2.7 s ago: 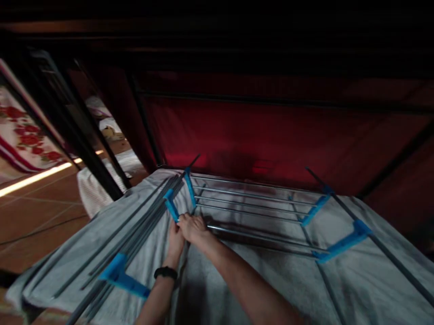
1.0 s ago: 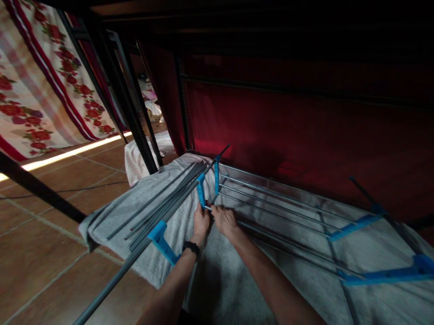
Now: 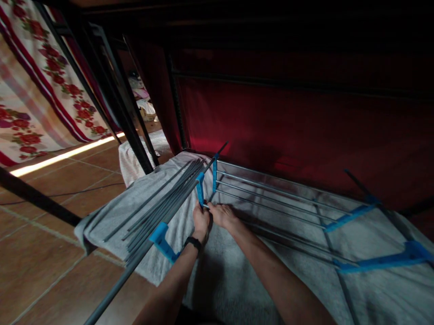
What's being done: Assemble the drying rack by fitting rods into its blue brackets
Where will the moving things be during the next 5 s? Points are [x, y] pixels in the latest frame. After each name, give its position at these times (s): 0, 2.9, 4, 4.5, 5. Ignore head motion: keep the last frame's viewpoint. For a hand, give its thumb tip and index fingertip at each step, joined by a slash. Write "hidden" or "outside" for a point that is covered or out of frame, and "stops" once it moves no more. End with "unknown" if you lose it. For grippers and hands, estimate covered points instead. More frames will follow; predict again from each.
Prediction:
left hand: [207, 209]/[208, 203] [206, 211]/[201, 203] [228, 152]/[225, 161] unknown

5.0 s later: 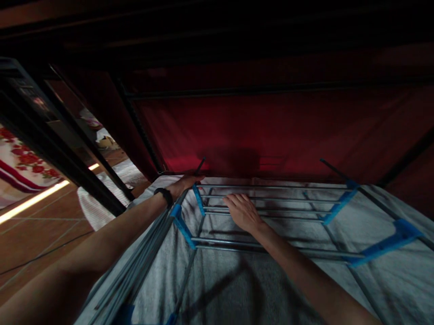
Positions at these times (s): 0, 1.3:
right hand: [231, 205]/[222, 199] [225, 198]/[220, 199]

